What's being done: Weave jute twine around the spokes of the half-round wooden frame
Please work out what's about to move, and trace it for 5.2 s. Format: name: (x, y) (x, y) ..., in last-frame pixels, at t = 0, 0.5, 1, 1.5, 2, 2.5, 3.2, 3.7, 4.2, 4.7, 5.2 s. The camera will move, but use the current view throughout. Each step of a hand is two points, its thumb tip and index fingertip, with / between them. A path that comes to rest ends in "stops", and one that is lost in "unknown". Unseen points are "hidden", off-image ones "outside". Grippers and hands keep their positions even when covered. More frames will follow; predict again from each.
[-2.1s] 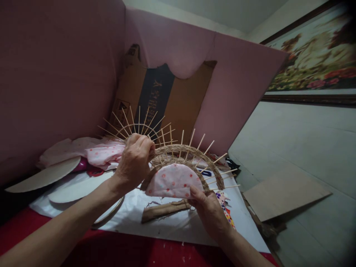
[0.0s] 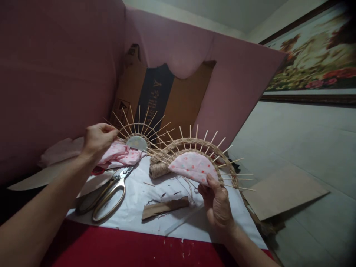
half-round spoked frame with pink dotted fabric: (194, 165) (182, 173) (176, 180) (177, 178) (178, 177) (177, 178) (177, 176) (178, 176) (178, 175) (176, 180) (173, 185)
strand of jute twine: (127, 138) (153, 146) (163, 152) (147, 145) (158, 156) (156, 152) (155, 149) (130, 134) (134, 138) (162, 153) (164, 156)
left hand: (122, 134)/(123, 132) (151, 143)/(152, 146) (160, 149)/(163, 152) (140, 139)/(146, 145) (157, 155)/(157, 157) (157, 152)/(156, 156) (153, 149)/(154, 152) (127, 127)/(123, 124) (128, 135)/(131, 135) (160, 152)/(161, 153) (163, 155)/(163, 158)
right hand: (207, 175)/(208, 182) (196, 184)/(193, 193) (189, 191)/(184, 187) (192, 186)/(187, 192) (192, 186)/(189, 191) (192, 186)/(188, 194) (192, 186)/(188, 192) (194, 183)/(194, 194) (194, 184)/(191, 188) (190, 189)/(186, 194) (185, 191)/(180, 193)

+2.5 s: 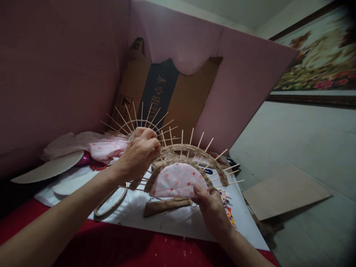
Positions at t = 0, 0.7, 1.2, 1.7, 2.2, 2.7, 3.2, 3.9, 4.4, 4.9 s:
half-round spoked frame with pink dotted fabric: (180, 177) (179, 174) (181, 174) (180, 174) (178, 178) (175, 183) (175, 183) (174, 182) (176, 181) (178, 176)
strand of jute twine: (159, 149) (158, 146) (133, 130) (137, 135) (166, 150) (167, 154) (165, 156) (164, 151) (152, 139) (131, 130)
left hand: (160, 149)/(159, 154) (156, 146)/(157, 150) (130, 123)/(126, 120) (131, 131)/(133, 131) (164, 149)/(164, 151) (167, 152)/(166, 155) (165, 151)/(164, 156) (163, 148)/(162, 153) (148, 135)/(146, 139) (138, 136)/(138, 139)
right hand: (194, 185)/(191, 193) (195, 185)/(190, 191) (197, 182)/(196, 193) (197, 183)/(194, 187) (193, 188)/(188, 192) (188, 190)/(182, 191) (188, 190)/(185, 198) (190, 189)/(186, 198) (191, 187)/(194, 200) (194, 184)/(191, 189)

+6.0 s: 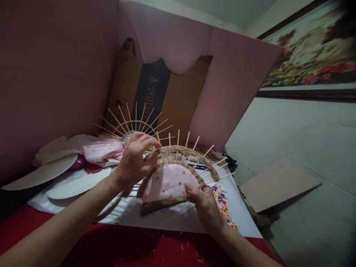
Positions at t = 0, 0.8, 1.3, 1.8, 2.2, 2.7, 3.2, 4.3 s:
half-round spoked frame with pink dotted fabric: (171, 178) (172, 178) (175, 172) (186, 164) (198, 158) (201, 157) (203, 156) (212, 152)
strand of jute twine: (160, 148) (156, 151) (127, 135) (129, 143) (143, 151) (153, 151) (152, 156) (161, 150)
left hand: (157, 152)/(160, 151) (155, 150)/(156, 152) (122, 130)/(122, 129) (120, 138)/(119, 135) (134, 144)/(136, 145) (149, 152)/(150, 151) (146, 153)/(147, 153) (159, 149)/(158, 145)
right hand: (186, 184)/(181, 189) (186, 184)/(181, 187) (191, 179)/(189, 188) (202, 174)/(201, 182) (209, 170)/(210, 176) (213, 169)/(213, 173) (214, 167)/(215, 170) (225, 163)/(224, 169)

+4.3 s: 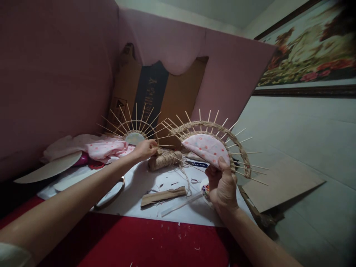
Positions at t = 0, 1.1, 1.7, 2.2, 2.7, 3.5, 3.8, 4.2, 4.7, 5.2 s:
half-round spoked frame with pink dotted fabric: (208, 147) (220, 141) (218, 142) (218, 142) (228, 141) (226, 141) (229, 141) (226, 142) (223, 143) (220, 143)
small ball of jute twine: hidden (147, 155) (144, 157) (144, 146) (132, 141) (142, 152) (141, 154) (146, 150) (150, 151) (151, 151)
strand of jute twine: (161, 148) (155, 149) (153, 150) (154, 150) (148, 149) (154, 148) (157, 133) (152, 143) (153, 137) (152, 143)
left hand: (159, 147)/(157, 144) (151, 151)/(151, 147) (147, 155)/(148, 151) (142, 148)/(141, 147) (126, 138)/(125, 138) (142, 135)/(146, 136) (146, 113)/(153, 115) (145, 140)/(144, 138) (152, 135)/(152, 132) (150, 144)/(148, 140)
right hand: (220, 157)/(219, 164) (230, 155)/(232, 160) (229, 155)/(231, 160) (228, 154)/(230, 160) (236, 153)/(235, 158) (235, 153)/(235, 157) (237, 154)/(236, 159) (234, 154)/(234, 158) (231, 154)/(231, 160) (230, 155)/(228, 158)

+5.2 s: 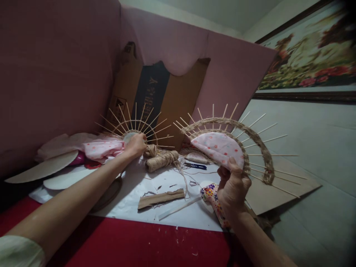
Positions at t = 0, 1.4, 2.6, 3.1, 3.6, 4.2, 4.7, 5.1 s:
half-round spoked frame with pink dotted fabric: (220, 146) (219, 147) (194, 146) (180, 150) (172, 178) (162, 176) (170, 164) (163, 166)
small ball of jute twine: (150, 151) (156, 151) (126, 148) stops
strand of jute twine: (151, 144) (161, 146) hidden hidden hidden (192, 165) (194, 137) (201, 139)
left hand: (149, 144)/(148, 140) (158, 148)/(159, 144) (195, 155)/(197, 149) (168, 132)/(168, 132) (171, 137)/(170, 139) (173, 140)/(175, 134) (189, 137)/(194, 129) (185, 143)/(190, 134)
right hand: (230, 158)/(229, 161) (230, 158)/(226, 161) (209, 162)/(201, 164) (182, 172)/(176, 165) (196, 168)/(192, 169) (192, 169)/(188, 172) (200, 145)/(183, 139) (208, 137)/(206, 145)

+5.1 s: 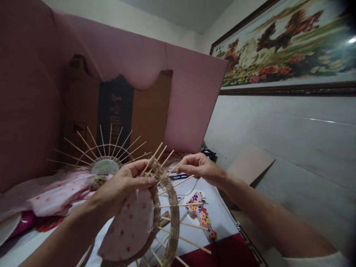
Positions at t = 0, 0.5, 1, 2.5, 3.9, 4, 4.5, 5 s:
half-round spoked frame with pink dotted fabric: (136, 221) (131, 219) (130, 223) (121, 211) (114, 202) (115, 202) (118, 202) (118, 198)
strand of jute twine: (175, 168) (177, 171) (179, 181) (170, 187) (173, 179) (173, 179) (163, 190) (173, 189)
left hand: (158, 182)/(163, 166) (154, 179)/(157, 163) (152, 181)/(156, 158) (140, 167)/(139, 151) (131, 160)/(129, 144) (131, 159)/(129, 143) (131, 159)/(127, 143) (128, 157)/(127, 141)
right hand: (181, 165)/(181, 172) (184, 171)/(185, 177) (181, 180)/(186, 182) (180, 196)/(174, 195) (183, 184)/(178, 185) (184, 185)/(178, 186) (175, 201)/(167, 198) (186, 195)/(178, 196)

